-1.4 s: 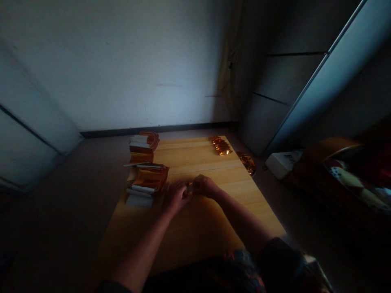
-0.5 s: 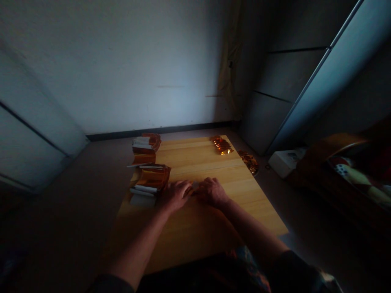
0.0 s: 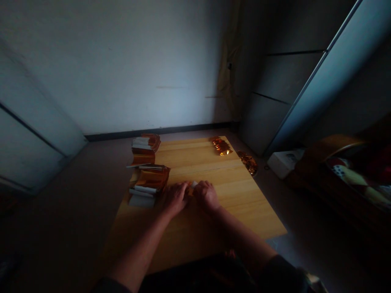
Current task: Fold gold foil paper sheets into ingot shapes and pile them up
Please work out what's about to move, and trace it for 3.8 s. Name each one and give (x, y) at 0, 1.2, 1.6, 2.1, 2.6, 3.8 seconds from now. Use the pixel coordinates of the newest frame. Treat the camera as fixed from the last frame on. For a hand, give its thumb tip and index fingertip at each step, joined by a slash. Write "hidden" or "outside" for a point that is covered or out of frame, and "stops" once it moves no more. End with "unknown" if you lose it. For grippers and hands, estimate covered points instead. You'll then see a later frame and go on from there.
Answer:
gold foil paper sheet: (191, 189) (195, 185) (195, 183) (196, 181) stops
left hand: (188, 195)/(190, 185) (192, 191)/(190, 188) (187, 187)/(191, 186) (187, 182)/(191, 177) (188, 181)/(190, 179) (193, 183)/(192, 181)
right hand: (196, 191)/(195, 192) (200, 188)/(199, 188) (202, 186)/(200, 187) (202, 181)/(201, 183) (204, 180)/(202, 182) (203, 178)/(203, 177)

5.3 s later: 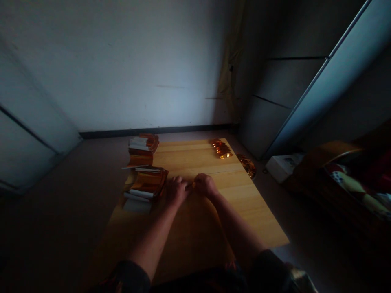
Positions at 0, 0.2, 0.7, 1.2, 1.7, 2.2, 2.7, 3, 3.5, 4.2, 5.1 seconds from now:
right hand: (200, 182)/(195, 182) (198, 182)/(195, 182) (191, 187)/(194, 183) (194, 186)/(195, 182) (192, 188)/(194, 181) (202, 184)/(200, 182) (199, 180)/(203, 176) (201, 181)/(204, 176) (207, 182)/(209, 179) (196, 180)/(194, 179) (200, 178)/(198, 176)

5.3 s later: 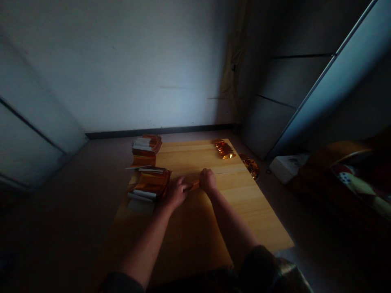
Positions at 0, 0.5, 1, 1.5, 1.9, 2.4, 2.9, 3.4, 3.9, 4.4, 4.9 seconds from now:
left hand: (189, 188)/(191, 187) (187, 191)/(191, 189) (184, 196)/(189, 192) (184, 196)/(189, 192) (185, 195)/(189, 193) (188, 187)/(190, 184) (189, 184)/(189, 183) (188, 185)/(189, 185) (187, 184)/(187, 185) stops
right hand: (204, 177)/(201, 175) (195, 183)/(191, 182) (191, 189)/(191, 183) (193, 186)/(191, 182) (195, 186)/(194, 185) (194, 187)/(193, 186) (197, 184)/(196, 184) (200, 182)/(199, 182) (199, 184)/(199, 185) (202, 182)/(201, 184) (202, 182)/(201, 184)

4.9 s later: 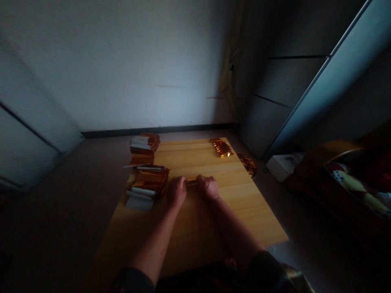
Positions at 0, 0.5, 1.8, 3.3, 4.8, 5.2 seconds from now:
gold foil paper sheet: (191, 181) (191, 181) (194, 179) (229, 160) (214, 175) (211, 175)
left hand: (183, 183)/(187, 182) (184, 183)/(187, 181) (183, 185)/(185, 180) (183, 187)/(185, 184) (198, 192)/(204, 182) (203, 180)/(210, 173)
right hand: (200, 180)/(199, 182) (200, 180)/(199, 182) (203, 178)/(203, 181) (236, 159)/(235, 161) (216, 174)/(213, 168) (211, 177)/(208, 172)

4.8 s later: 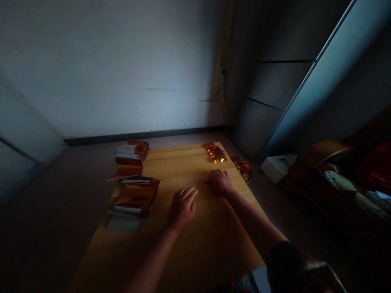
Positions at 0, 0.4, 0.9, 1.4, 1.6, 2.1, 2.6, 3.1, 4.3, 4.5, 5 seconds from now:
gold foil paper sheet: (208, 182) (205, 183) (207, 186) (202, 186) (201, 186) (199, 190) (199, 191) (197, 190) (194, 193) (193, 191) (190, 193)
left hand: (192, 203)/(199, 191) (197, 189)/(204, 181) (198, 187)/(202, 185) (194, 187)/(197, 186) (193, 187)/(195, 187) (193, 189)/(193, 188) (193, 191)/(194, 190) (189, 193)/(191, 192) (186, 194)/(192, 190) (184, 195)/(190, 189) (185, 192)/(187, 189)
right hand: (211, 181)/(208, 175) (206, 185)/(202, 179) (215, 187)/(207, 180) (208, 189)/(205, 187) (207, 193)/(205, 186) (206, 190)/(206, 187) (207, 190)/(207, 189) (203, 190)/(202, 193) (200, 194)/(200, 194) (199, 192)/(199, 194) (196, 191)/(193, 194)

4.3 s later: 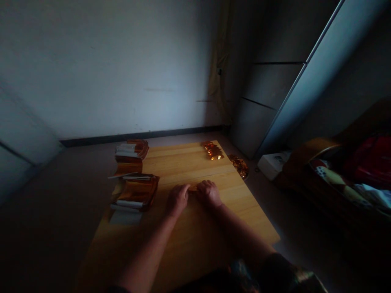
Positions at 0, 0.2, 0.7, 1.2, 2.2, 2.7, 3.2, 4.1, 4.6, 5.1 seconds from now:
left hand: (185, 191)/(191, 186) (183, 191)/(189, 186) (184, 189)/(186, 186) (184, 186)/(184, 185) (185, 187)/(183, 181) (182, 186)/(181, 182) (184, 187)/(185, 184) (184, 187)/(187, 185) (184, 188)/(188, 181) (186, 187)/(187, 181)
right hand: (198, 190)/(198, 190) (198, 188)/(197, 190) (195, 187)/(192, 190) (195, 187)/(192, 188) (198, 184)/(194, 184) (196, 187)/(196, 182) (198, 185)/(195, 185) (199, 187)/(197, 189) (199, 187)/(198, 188) (199, 186)/(197, 184)

